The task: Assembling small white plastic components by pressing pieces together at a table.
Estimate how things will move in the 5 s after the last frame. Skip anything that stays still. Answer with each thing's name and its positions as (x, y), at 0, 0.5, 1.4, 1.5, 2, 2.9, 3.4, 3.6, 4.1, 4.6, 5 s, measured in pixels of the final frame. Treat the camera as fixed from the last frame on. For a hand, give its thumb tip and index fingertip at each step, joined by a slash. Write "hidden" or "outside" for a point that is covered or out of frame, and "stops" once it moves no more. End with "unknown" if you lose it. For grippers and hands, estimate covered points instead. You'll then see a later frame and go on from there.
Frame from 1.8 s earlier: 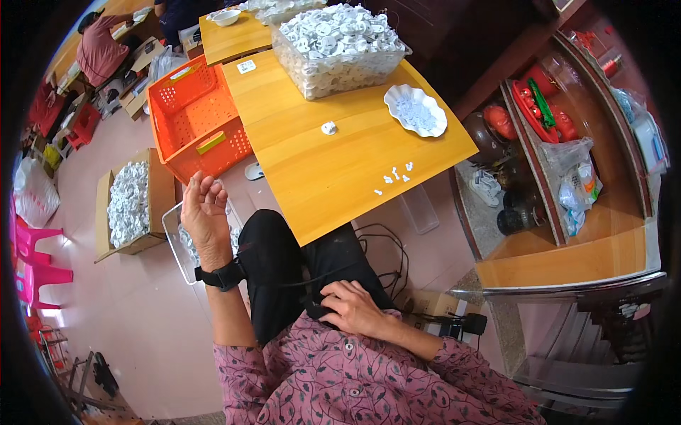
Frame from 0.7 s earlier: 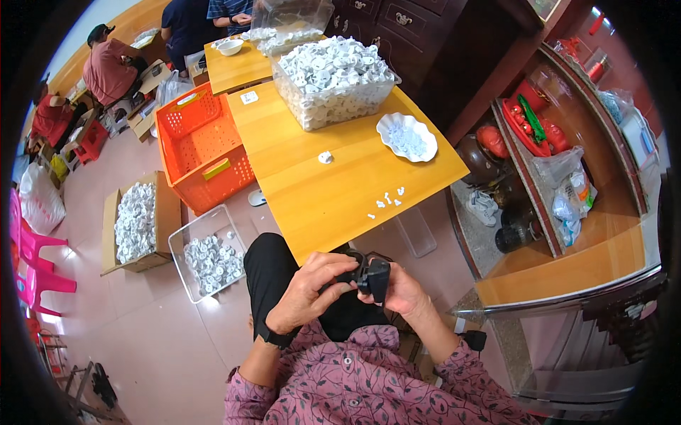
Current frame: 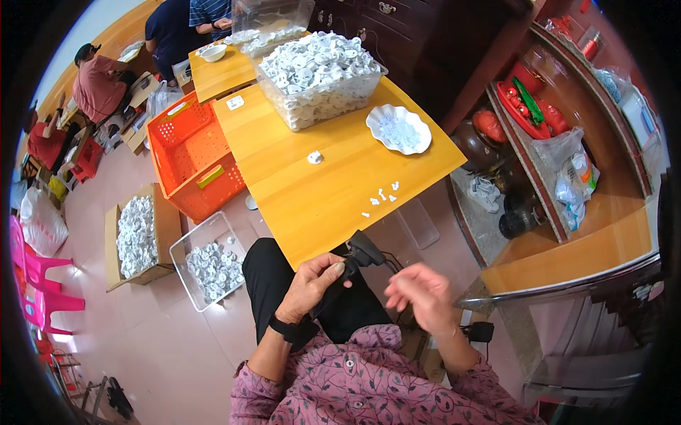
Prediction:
left hand: (344, 268)/(350, 270) (342, 268)/(352, 266) (369, 289)/(366, 278) (370, 289)/(368, 279) (380, 299)/(385, 290) (377, 298)/(344, 228) (379, 302)/(359, 246) (385, 300)/(369, 246) (395, 286)/(377, 259) (391, 288)/(382, 276) (392, 295)/(381, 286)
right hand: (398, 278)/(391, 278) (360, 282)/(353, 282) (382, 278)/(372, 266) (377, 284)/(368, 271) (368, 281)/(371, 254) (358, 286)/(366, 242) (358, 289)/(357, 253) (361, 276)/(373, 238) (371, 255)/(416, 211) (359, 262)/(408, 202) (370, 228)/(404, 191)

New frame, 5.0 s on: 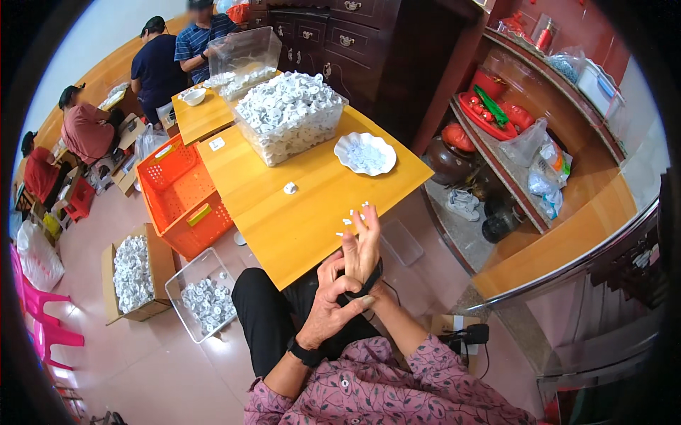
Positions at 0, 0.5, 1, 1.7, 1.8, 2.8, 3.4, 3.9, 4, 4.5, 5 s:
left hand: (370, 302)/(359, 293) (381, 307)/(374, 287) (374, 308)/(365, 281) (229, 245)/(252, 230) (225, 245)/(247, 230) outside outside outside/(418, 423) outside/(425, 423) outside/(386, 413) outside/(253, 424)
right hand: (340, 242)/(370, 207) (368, 197)/(364, 190) (353, 194)/(338, 196) (284, 343)/(277, 300) (282, 353)/(273, 306) (320, 340)/(306, 317) (325, 333)/(316, 314) (330, 328)/(325, 323) (334, 327)/(328, 319) (337, 325)/(335, 320) (328, 323)/(325, 316)

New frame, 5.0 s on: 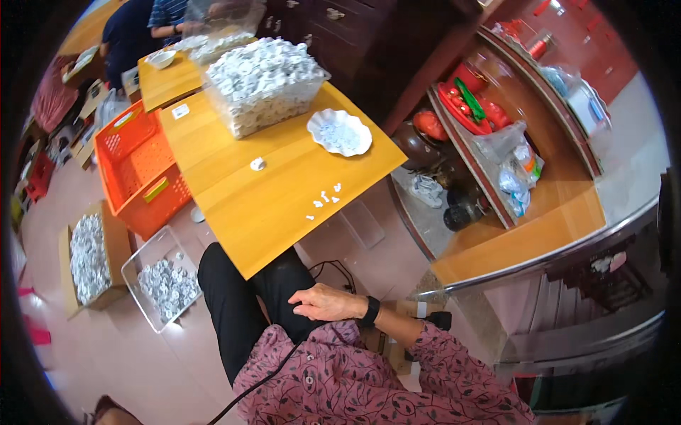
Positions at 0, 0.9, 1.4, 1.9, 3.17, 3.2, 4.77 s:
left hand: outside (233, 310)/(241, 287) (223, 283)/(222, 277) (199, 268)/(193, 261) (216, 257)/(242, 243) (229, 267)/(261, 250) (192, 237)/(195, 229)
right hand: (296, 311)/(292, 303) (317, 264)/(312, 255) (334, 179)/(332, 171) (342, 163)/(339, 144) (347, 163)/(335, 157) (348, 162)/(336, 157) (336, 187)/(330, 187)

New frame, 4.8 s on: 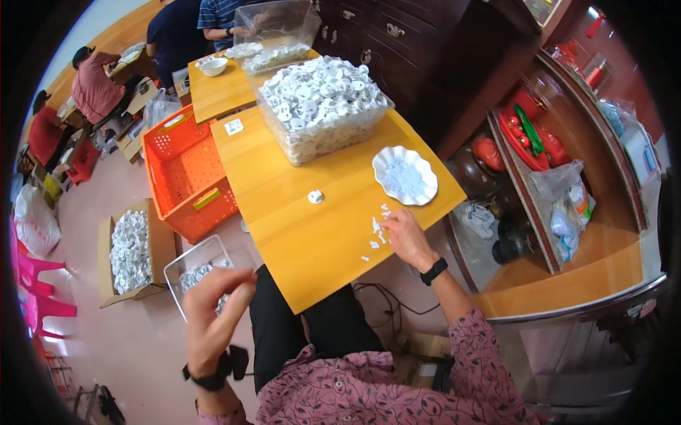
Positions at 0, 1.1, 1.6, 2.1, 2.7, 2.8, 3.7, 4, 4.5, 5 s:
round white plastic part: (316, 197) hidden (307, 270) (309, 290) (309, 291) (310, 290) (311, 288) (311, 287) (299, 285) (303, 286)
shallow clear plastic bin of white parts: (197, 271) (197, 271) (197, 271) (197, 271) (206, 287) (210, 287) (234, 280) (238, 279) (231, 278) (231, 278)
left hand: (246, 292)/(249, 282) (310, 224)/(314, 218) (311, 273)/(311, 260) (313, 289)/(316, 280) (224, 306)/(228, 312) (229, 307)/(234, 312) (257, 313)/(258, 314) (248, 312)/(252, 316) (260, 295)/(263, 277) (295, 286)/(302, 277)
right hand: (392, 227)/(386, 225) (389, 261)/(385, 256) (374, 272)/(369, 267) (321, 300)/(316, 281) (320, 299)/(317, 284) (321, 300)/(319, 285) (320, 298)/(320, 284) (320, 298)/(324, 279) (307, 298)/(319, 261) (372, 280)/(372, 269)

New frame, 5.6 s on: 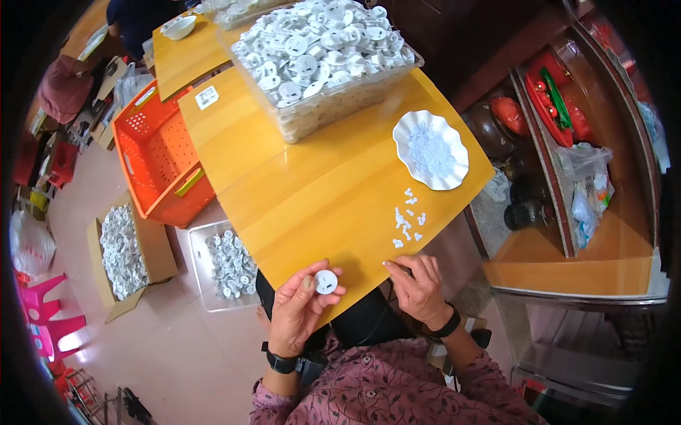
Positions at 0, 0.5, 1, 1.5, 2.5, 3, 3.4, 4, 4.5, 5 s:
round white plastic part: (326, 282) (337, 309) (355, 319) (355, 315) (345, 318) (344, 317) (344, 318) (337, 319) stops
tiny white plastic pin: (385, 262) (389, 267) (370, 316) (367, 310) (355, 323) hidden hidden hidden hidden hidden
left hand: (307, 278)/(324, 262) (323, 318)/(331, 286) (339, 328)/(347, 300) (342, 322)/(350, 296) (330, 323)/(339, 298) (333, 324)/(338, 298) (339, 325)/(341, 300) (341, 323)/(339, 303) (329, 319)/(336, 298) (334, 321)/(338, 299)
right hand: (399, 277)/(391, 263) (399, 268)/(394, 264) (378, 310)/(374, 305) (375, 307)/(374, 301) (360, 319)/(368, 296) (358, 317)/(364, 296) (358, 320)/(361, 301) (354, 319)/(356, 304) (352, 319)/(355, 315) (350, 316)/(355, 315)

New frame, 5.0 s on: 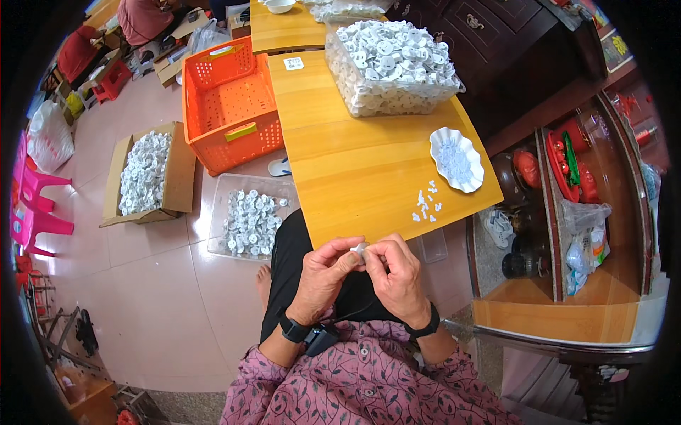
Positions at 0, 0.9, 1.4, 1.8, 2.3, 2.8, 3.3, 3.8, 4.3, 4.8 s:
round white plastic part: (359, 250) (308, 230) hidden hidden hidden hidden hidden hidden hidden hidden
left hand: (353, 255)/(360, 239) (298, 227)/(307, 220) (244, 218)/(244, 217) (275, 209)/(277, 207) (323, 221)/(324, 219) (334, 225)/(335, 222) (342, 105)/(339, 104) (396, 42)/(366, 27) (403, 41)/(384, 33) (397, 35)/(387, 35)
right hand: (369, 253)/(374, 252) (381, 248)/(381, 243) (412, 241)/(411, 235) (431, 213)/(431, 206) (434, 215)/(435, 212) (442, 127)/(446, 114) (437, 58)/(455, 58) (422, 43)/(439, 39) (410, 35)/(417, 36) (407, 29)/(409, 30)

